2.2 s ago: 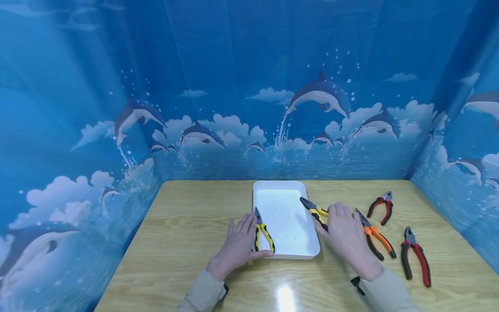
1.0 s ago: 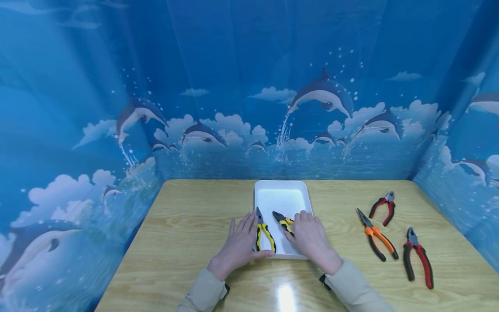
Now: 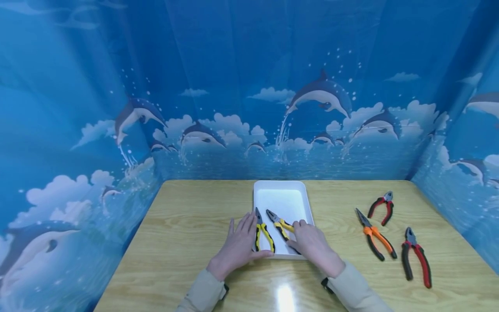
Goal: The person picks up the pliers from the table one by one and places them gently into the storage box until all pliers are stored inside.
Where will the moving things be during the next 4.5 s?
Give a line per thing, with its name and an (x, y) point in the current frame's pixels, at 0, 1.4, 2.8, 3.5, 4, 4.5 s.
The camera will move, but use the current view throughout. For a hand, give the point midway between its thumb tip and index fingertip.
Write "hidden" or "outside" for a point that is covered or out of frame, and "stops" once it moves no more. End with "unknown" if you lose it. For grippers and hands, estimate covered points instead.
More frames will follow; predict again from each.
right hand: (292, 239) (280, 237) (303, 213) (363, 223) (373, 240) (373, 243)

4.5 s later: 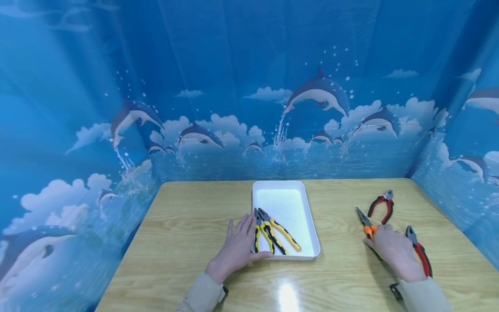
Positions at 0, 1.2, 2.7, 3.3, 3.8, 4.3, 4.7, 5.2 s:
orange and black long-nose pliers: (372, 231) (371, 223) (331, 210) (308, 212) (296, 223) (293, 228) stops
right hand: (373, 243) (371, 231) (332, 219) (311, 219) (297, 229) (293, 236) (295, 239) (294, 230)

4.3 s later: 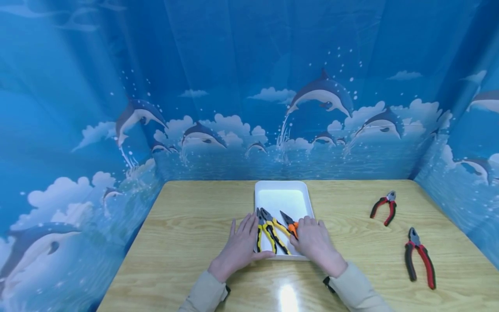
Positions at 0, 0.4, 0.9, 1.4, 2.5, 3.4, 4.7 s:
right hand: (296, 236) (297, 239) (297, 230) (302, 223) (377, 229) (416, 264) (413, 268)

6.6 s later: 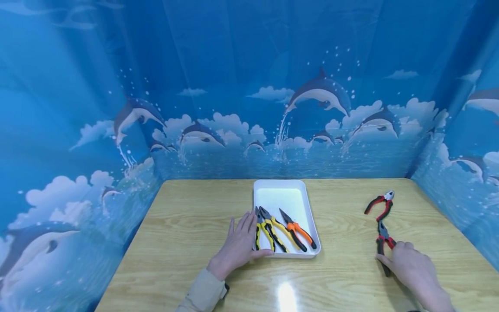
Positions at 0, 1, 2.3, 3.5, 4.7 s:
large red and black pliers: (387, 244) (378, 240) (366, 237) (354, 233) (341, 231)
right hand: (388, 260) (381, 256) (369, 251) (357, 247) (344, 245)

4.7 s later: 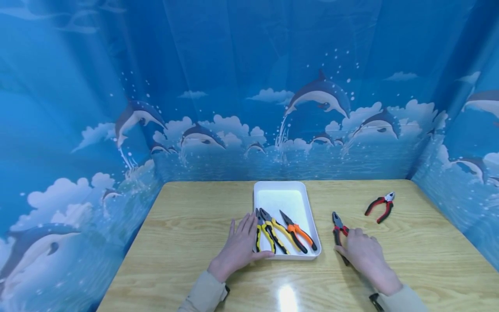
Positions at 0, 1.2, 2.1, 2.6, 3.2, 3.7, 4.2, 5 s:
large red and black pliers: (342, 232) (332, 230) (334, 227) (335, 218) (330, 212) (316, 202) (296, 196) (276, 202)
right hand: (345, 246) (334, 243) (336, 236) (336, 229) (331, 223) (318, 213) (299, 204) (278, 205)

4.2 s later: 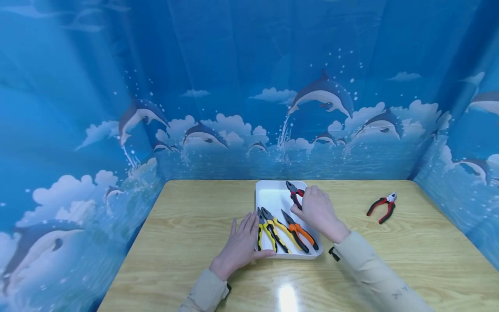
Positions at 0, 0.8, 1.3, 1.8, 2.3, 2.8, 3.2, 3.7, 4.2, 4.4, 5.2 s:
large red and black pliers: (298, 196) (278, 201) stops
right hand: (301, 204) (280, 204) (276, 210) (280, 202) (286, 192) (309, 191) (329, 190) (356, 194) (373, 203) (376, 206) (383, 206)

